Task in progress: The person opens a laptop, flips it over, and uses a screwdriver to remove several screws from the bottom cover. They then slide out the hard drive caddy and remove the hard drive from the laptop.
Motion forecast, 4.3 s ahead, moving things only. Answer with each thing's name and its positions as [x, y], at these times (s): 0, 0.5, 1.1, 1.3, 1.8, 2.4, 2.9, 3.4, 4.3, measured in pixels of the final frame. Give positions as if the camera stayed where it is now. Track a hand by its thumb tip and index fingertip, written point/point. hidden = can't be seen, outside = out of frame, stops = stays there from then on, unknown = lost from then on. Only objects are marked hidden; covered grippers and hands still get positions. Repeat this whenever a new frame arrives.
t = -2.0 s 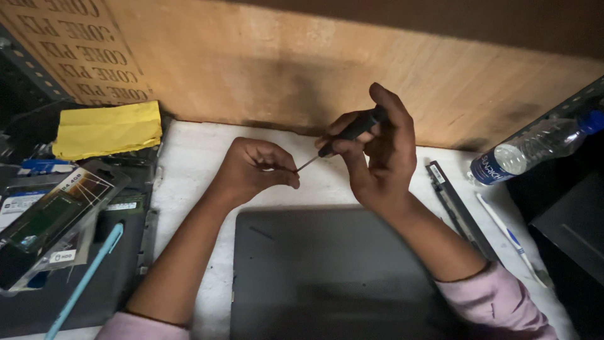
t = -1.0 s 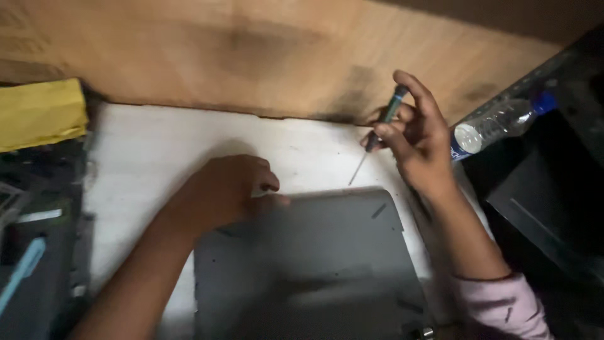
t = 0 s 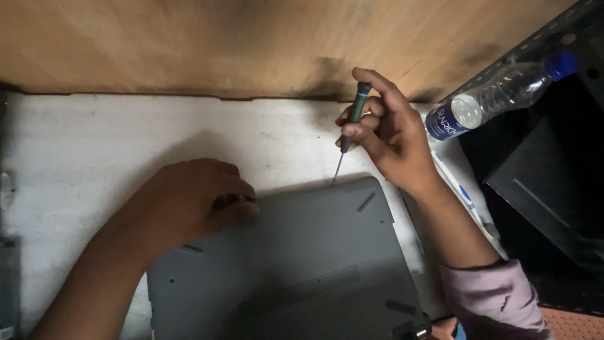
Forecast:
black and green screwdriver: [350, 130] [349, 131] [341, 127] [340, 126] [341, 128] [338, 126] [337, 125] [363, 176] [349, 260]
grey laptop: [286, 279] [288, 280] [289, 279] [290, 279] [289, 278] [285, 280] [289, 294] [299, 296] [296, 295]
left hand: [258, 211]/[249, 198] [253, 210]/[251, 196] [259, 213]/[251, 197] [260, 212]/[250, 198] [260, 212]/[251, 199] [257, 213]/[248, 199] [244, 212]/[246, 201] [257, 215]/[251, 197] [258, 214]/[250, 192]
right hand: [348, 125]/[356, 70] [344, 115]/[351, 70] [338, 122]/[343, 72] [337, 125]/[344, 72] [336, 124]/[345, 72] [333, 121]/[340, 71] [335, 126]/[343, 76] [363, 182]/[379, 136] [343, 272]/[357, 236]

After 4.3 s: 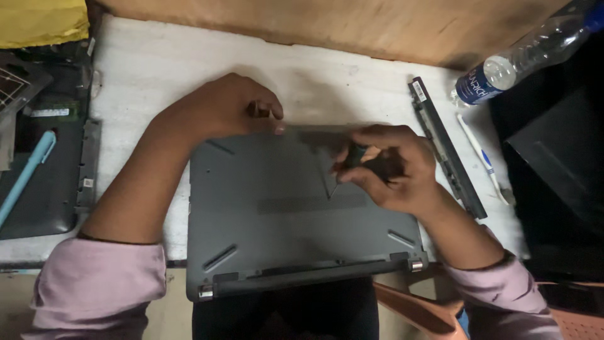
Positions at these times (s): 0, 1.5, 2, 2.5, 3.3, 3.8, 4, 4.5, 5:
left hand: [279, 133]/[275, 117] [360, 204]/[369, 188] [356, 201]/[358, 175] [310, 205]/[359, 181] [341, 205]/[348, 200] [343, 203]/[344, 195] [346, 210]/[349, 195] [349, 203]/[340, 182] [332, 201]/[330, 190]
right hand: [344, 177]/[358, 136] [341, 215]/[339, 185] [341, 201]/[344, 174] [368, 200]/[356, 179] [363, 199]/[350, 177] [354, 197]/[353, 181] [348, 189]/[357, 169] [354, 184]/[337, 156] [359, 194]/[356, 177]

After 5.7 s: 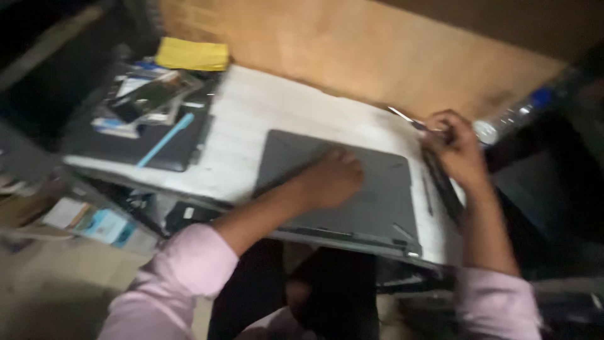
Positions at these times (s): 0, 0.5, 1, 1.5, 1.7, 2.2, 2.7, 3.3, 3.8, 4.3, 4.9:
black and green screwdriver: [415, 123] [393, 137] [369, 165] hidden hidden hidden hidden [356, 180] stops
grey laptop: [338, 194] [338, 194] [338, 194] [338, 194] [338, 194] [338, 194] [338, 194] [338, 194] [317, 206] [310, 204] [307, 209]
silver hard drive caddy with drive: [143, 99] [143, 99] [143, 99] [143, 99] [143, 99] [143, 99] [136, 93] [324, 73] [442, 202] [430, 229] [426, 227]
RAM blister pack: [156, 95] [156, 95] [156, 95] [156, 95] [150, 97] [185, 52] [196, 64] stops
left hand: [350, 188]/[351, 181] [333, 186]/[336, 177] [294, 120]/[292, 114] [297, 133]/[299, 104] [296, 129]/[298, 102] [298, 132]/[298, 113] [299, 133]/[297, 123] [303, 120]/[295, 119] [315, 155]/[318, 143] [346, 181]/[342, 170] [321, 157]/[313, 147]
right hand: [415, 132]/[424, 120] [390, 145]/[397, 135] [370, 178]/[372, 165] [227, 116]/[189, 83] [173, 100]/[117, 60] [183, 73]/[163, 23] [175, 113]/[158, 103] [364, 86]/[363, 86] [471, 233]/[480, 221] [460, 256]/[468, 245] [452, 248]/[458, 239]

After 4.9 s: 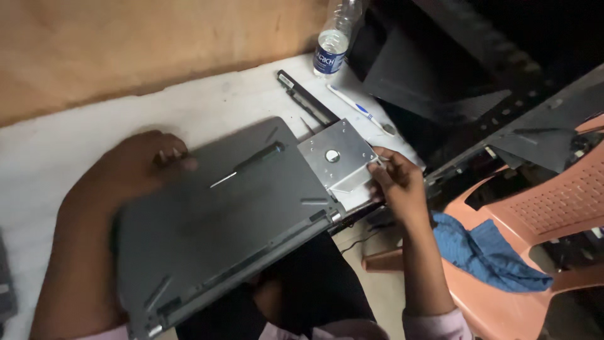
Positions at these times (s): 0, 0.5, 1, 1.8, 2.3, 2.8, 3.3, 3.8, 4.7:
grey laptop: [226, 219] [232, 208] [232, 209] [225, 217] [226, 221] [225, 219] [226, 218] [227, 218] [221, 220]
silver hard drive caddy with drive: [340, 162] [340, 163] [338, 164] [341, 177] stops
left hand: [195, 168]/[181, 160] [190, 165]/[178, 161] [193, 173]/[180, 167] [190, 176]/[186, 165] stops
right hand: [371, 167]/[372, 153] [369, 171]/[369, 155] [363, 158]/[365, 155] [373, 177]/[370, 169] [356, 188]/[359, 165] [354, 189]/[360, 163] [359, 184]/[361, 165] [359, 186]/[361, 164] [374, 168]/[362, 169]

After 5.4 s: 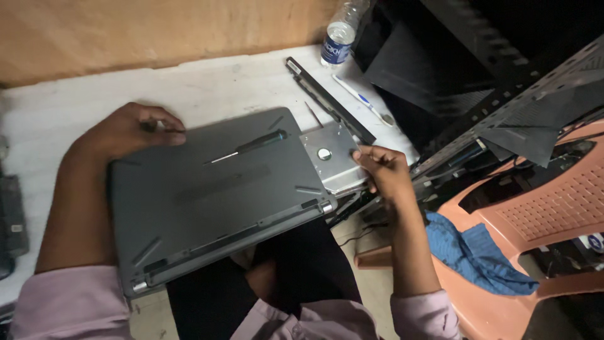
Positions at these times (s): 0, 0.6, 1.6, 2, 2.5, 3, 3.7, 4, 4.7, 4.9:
grey laptop: [219, 196] [223, 190] [214, 199] [211, 202] [208, 203] stops
silver hard drive caddy with drive: [332, 158] [335, 161] [336, 176] [334, 181] [333, 181] [334, 181] [334, 183] [335, 182] [348, 181] [348, 182]
left hand: [189, 144]/[188, 131] [195, 139]/[193, 127] [156, 246]/[102, 196] [155, 247]/[92, 200] [150, 247]/[91, 198] [143, 252]/[86, 203] [144, 251]/[84, 203] [144, 252]/[89, 202] [143, 251]/[92, 199] [140, 251]/[87, 202]
right hand: [356, 156]/[354, 153] [356, 162]/[362, 175] [362, 186]/[357, 159] [358, 192]/[356, 163] [356, 191]/[355, 163] [354, 187]/[353, 157] [345, 185]/[349, 157] [346, 181]/[347, 153] [368, 178]/[366, 155] [369, 179]/[366, 155]

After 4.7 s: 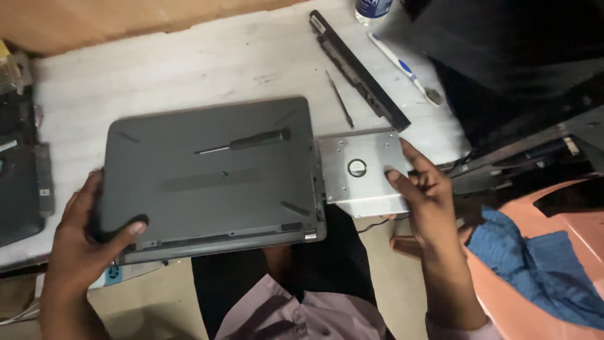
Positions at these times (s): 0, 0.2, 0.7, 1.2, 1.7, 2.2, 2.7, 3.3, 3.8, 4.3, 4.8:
silver hard drive caddy with drive: [365, 174] [365, 174] [386, 194] [374, 170] [364, 173] [355, 169] [354, 168] [355, 168] [350, 169] [395, 172] [400, 128]
left hand: [143, 225]/[99, 172] [143, 224]/[97, 174] [145, 219]/[101, 171] [148, 220]/[102, 173] [148, 220]/[100, 173] [153, 219]/[101, 171] [153, 220]/[102, 173] [153, 220]/[102, 174] [151, 221]/[102, 172] [149, 221]/[102, 173] [233, 153]/[228, 134]
right hand: [389, 175]/[395, 143] [390, 176]/[395, 143] [430, 196]/[427, 193] [409, 161]/[415, 173] [391, 163]/[398, 173] [374, 169]/[381, 159] [360, 212]/[371, 171] [372, 197]/[372, 169] [366, 194]/[369, 170] [429, 178]/[434, 171] [433, 140]/[422, 145]

